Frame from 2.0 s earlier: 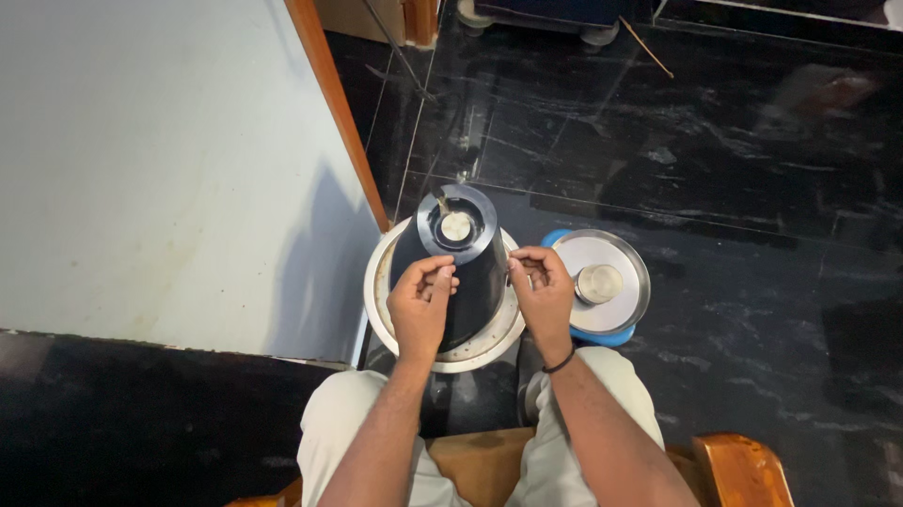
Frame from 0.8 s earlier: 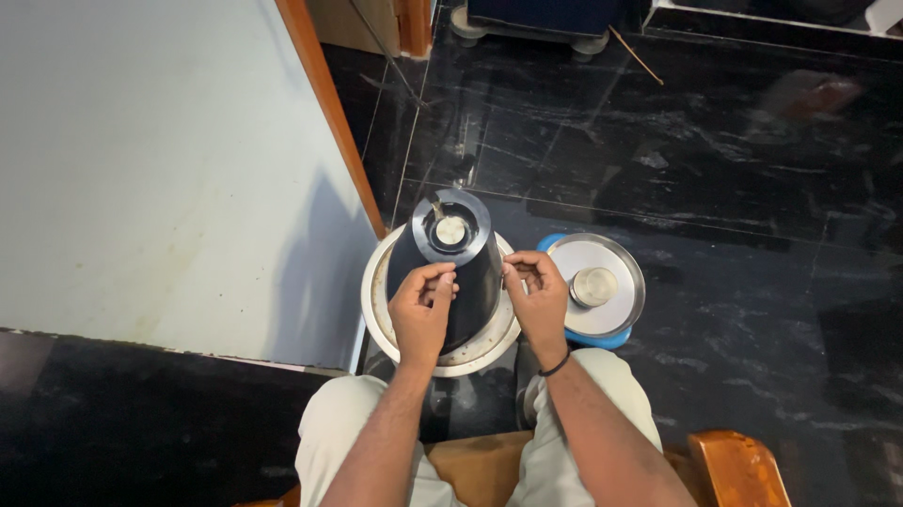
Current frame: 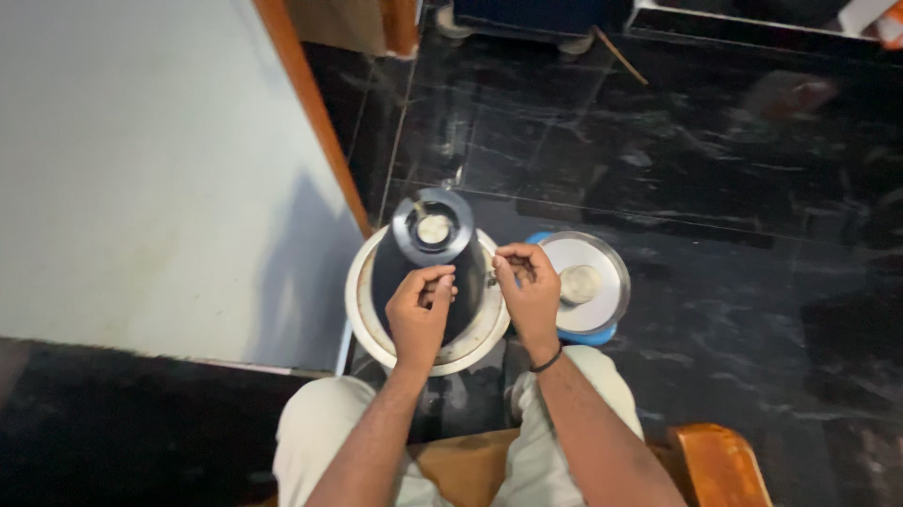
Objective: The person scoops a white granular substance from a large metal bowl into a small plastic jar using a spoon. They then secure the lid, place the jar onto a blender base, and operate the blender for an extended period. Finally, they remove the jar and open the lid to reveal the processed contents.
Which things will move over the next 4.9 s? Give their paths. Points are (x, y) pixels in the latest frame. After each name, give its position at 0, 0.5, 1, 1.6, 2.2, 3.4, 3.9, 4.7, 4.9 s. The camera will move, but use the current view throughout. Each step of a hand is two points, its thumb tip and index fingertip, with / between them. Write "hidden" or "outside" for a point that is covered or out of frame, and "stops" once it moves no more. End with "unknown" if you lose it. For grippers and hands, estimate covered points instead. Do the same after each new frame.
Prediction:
small translucent plastic jar: (578, 283) (578, 283) (555, 296) (571, 286) outside hidden hidden hidden hidden
black blender blade lid: hidden hidden hidden (556, 260) (676, 475) outside hidden hidden hidden
left hand: (448, 279)/(448, 270) (560, 271)/(565, 267) (531, 300)/(524, 291) (534, 278)/(563, 280) (634, 398)/(695, 446) outside outside outside outside
right hand: (498, 262)/(503, 253) (581, 279)/(589, 255) (549, 314)/(552, 283) (561, 328)/(568, 260) outside outside unknown

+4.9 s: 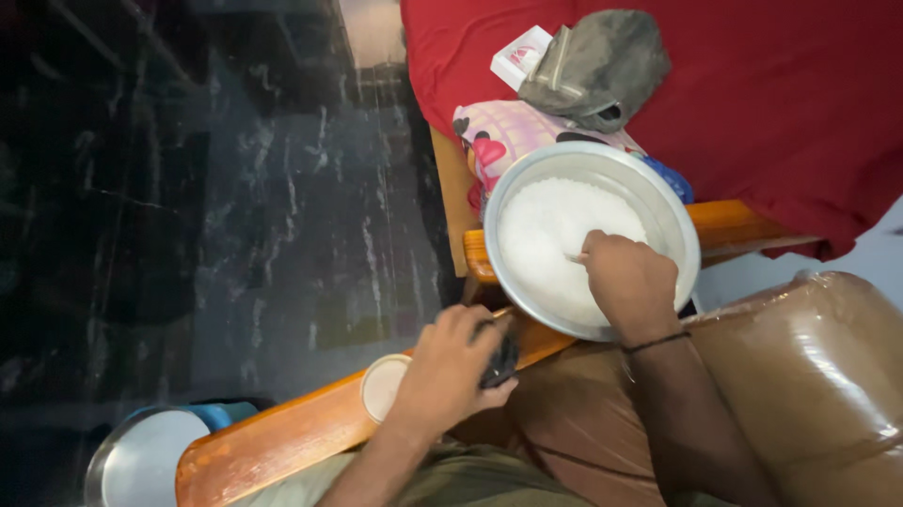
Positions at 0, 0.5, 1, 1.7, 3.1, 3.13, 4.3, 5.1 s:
small translucent plastic jar: (385, 387) (385, 387) (385, 387) hidden (501, 205) (504, 206) (536, 195) (529, 192)
black blender blade lid: (495, 353) (483, 362) (492, 369) (511, 386) stops
metal spoon: (576, 258) (574, 262) (572, 262) (577, 264) (602, 243) (606, 240) (632, 211) (568, 260)
left hand: (505, 389)/(501, 329) (507, 410)/(521, 341) (505, 411)/(503, 321) (415, 383)/(398, 353) (518, 260)/(467, 184) (520, 260)/(470, 185) (548, 256)/(495, 184) (533, 252)/(476, 178)
right hand: (586, 256)/(595, 258) (583, 261)/(590, 259) (580, 261)/(590, 260) (578, 264)/(591, 264) (620, 253)/(631, 262) (624, 252)/(635, 262) (662, 228)/(659, 233) (587, 273)/(592, 279)

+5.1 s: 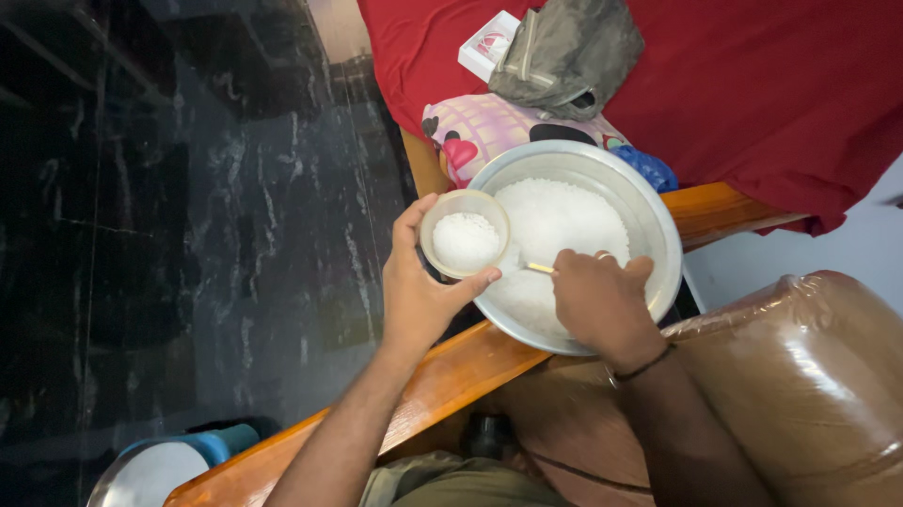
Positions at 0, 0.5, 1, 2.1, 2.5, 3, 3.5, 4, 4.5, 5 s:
small translucent plastic jar: (466, 235) (468, 238) (495, 244) (472, 241) (478, 248) (491, 250) (464, 267) (275, 467) outside outside
black blender blade lid: (488, 435) (488, 435) (488, 435) (488, 435) (488, 435) (488, 435) (488, 435) (461, 446) outside outside
metal spoon: (540, 268) (583, 233) (557, 238) (566, 252) (583, 222) (590, 207) (543, 248) (571, 256) (571, 256) hidden
left hand: (497, 272)/(429, 198) (500, 277)/(435, 203) (524, 285)/(461, 204) (507, 280)/(437, 204) (510, 286)/(449, 212) (522, 292)/(459, 211) (500, 310)/(430, 222) outside/(220, 415) outside outside
right hand: (561, 281)/(567, 285) (606, 249)/(610, 260) (582, 254)/(592, 253) (593, 261)/(599, 270) (603, 242)/(616, 247) (618, 225)/(630, 241) (543, 280)/(551, 277) (487, 463)/(462, 452) outside outside

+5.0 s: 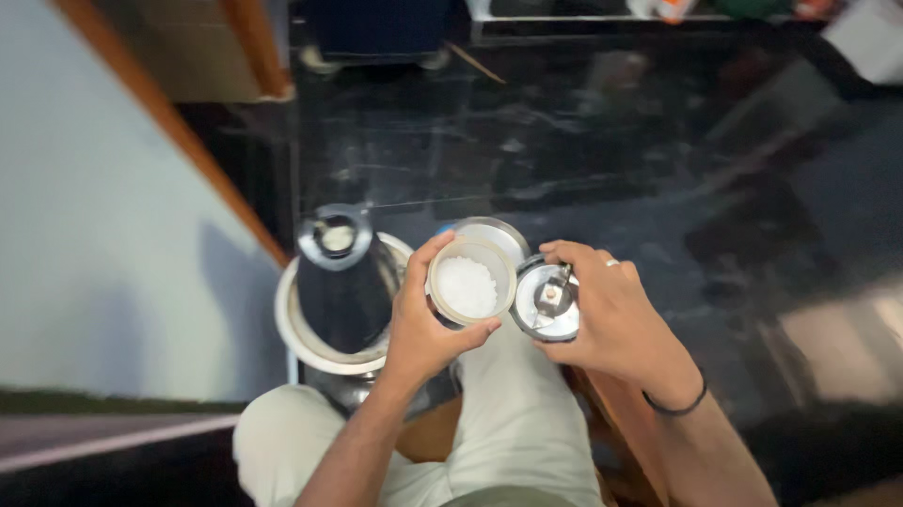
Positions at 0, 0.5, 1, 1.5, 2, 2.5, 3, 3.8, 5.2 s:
small translucent plastic jar: (470, 282) (375, 291) (388, 298) (349, 308) (336, 300) (364, 284) (369, 286) (375, 298) (360, 295)
black blender blade lid: (549, 299) (468, 285) (433, 261) (357, 298) (354, 279) (342, 274) (342, 280) (336, 286) (340, 266)
left hand: (493, 324)/(447, 236) (405, 330)/(341, 255) (414, 341)/(358, 254) (407, 337)/(352, 247) (390, 336)/(313, 230) (311, 282)/(339, 244) (315, 271)/(348, 234) (318, 267)/(367, 252) (306, 260)/(354, 250)
right hand: (538, 341)/(547, 251) (473, 329)/(491, 237) (443, 332)/(404, 200) (417, 335)/(316, 270) (385, 337)/(324, 251) (383, 330)/(309, 245) (379, 341)/(305, 249) (384, 312)/(322, 272) (371, 294)/(324, 240)

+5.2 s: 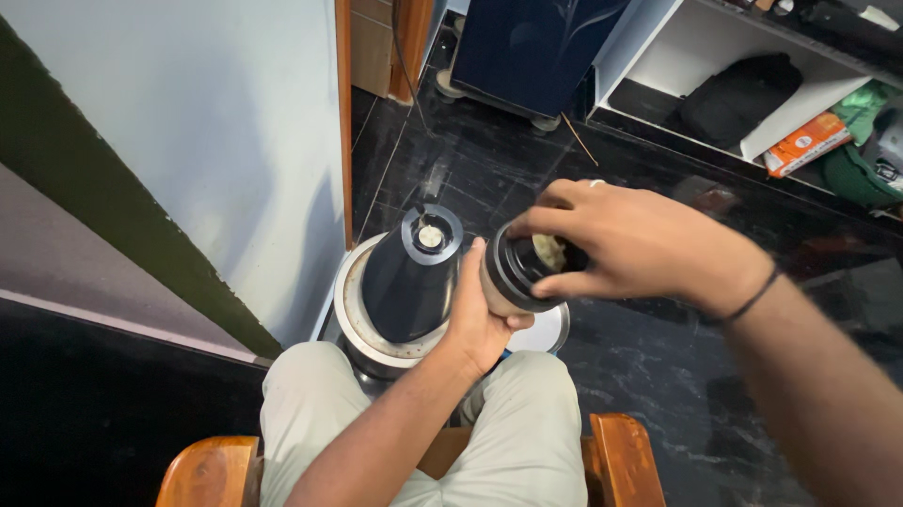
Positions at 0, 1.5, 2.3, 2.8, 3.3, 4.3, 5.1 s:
small translucent plastic jar: (499, 292) (490, 287) (467, 301) (474, 310) (477, 305) (452, 300) (447, 180)
black blender blade lid: (536, 262) (515, 260) (484, 279) (501, 285) (505, 278) (477, 274) (467, 214)
left hand: (474, 240)/(515, 253) (466, 240)/(504, 249) (459, 240)/(500, 256) (467, 244)/(513, 267) (458, 245)/(504, 262) (430, 253)/(472, 257) (468, 212)/(439, 135)
right hand: (541, 298)/(519, 233) (501, 280)/(530, 224) (479, 302)/(489, 246) (505, 329)/(491, 245) (502, 312)/(495, 241) (467, 304)/(470, 238) (452, 234)/(463, 191)

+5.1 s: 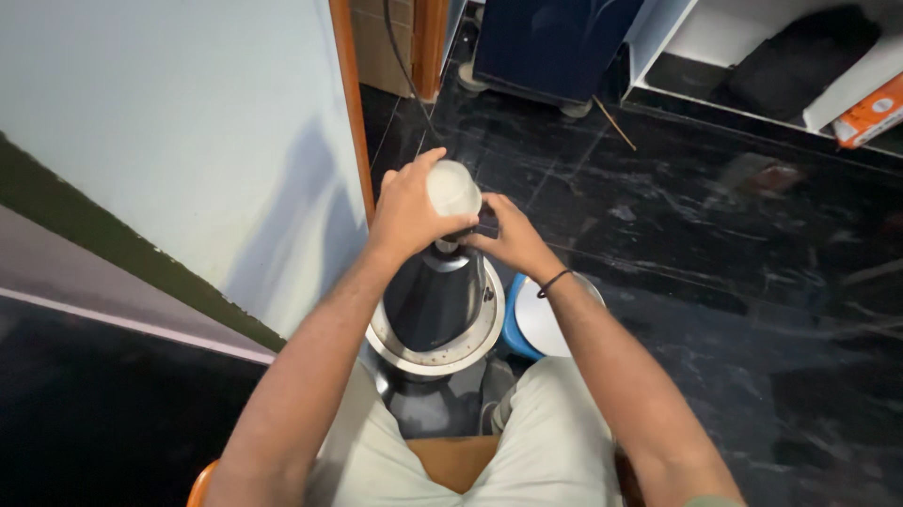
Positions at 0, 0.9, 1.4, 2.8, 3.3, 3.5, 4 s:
small translucent plastic jar: (451, 192) (442, 214) (445, 215) (435, 227) (445, 213) (449, 205) (443, 205)
black blender blade lid: (474, 224) (447, 248) (445, 251) (436, 263) hidden hidden hidden
left hand: (472, 222)/(438, 149) (449, 228)/(424, 166) (451, 237)/(442, 176) (432, 258)/(447, 199) (463, 225)/(451, 188) stops
right hand: (462, 244)/(471, 200) (468, 237)/(462, 196) (467, 239)/(475, 212) (412, 282)/(458, 221) (502, 268)/(498, 269) (479, 296)/(480, 291) (476, 290)/(476, 294)

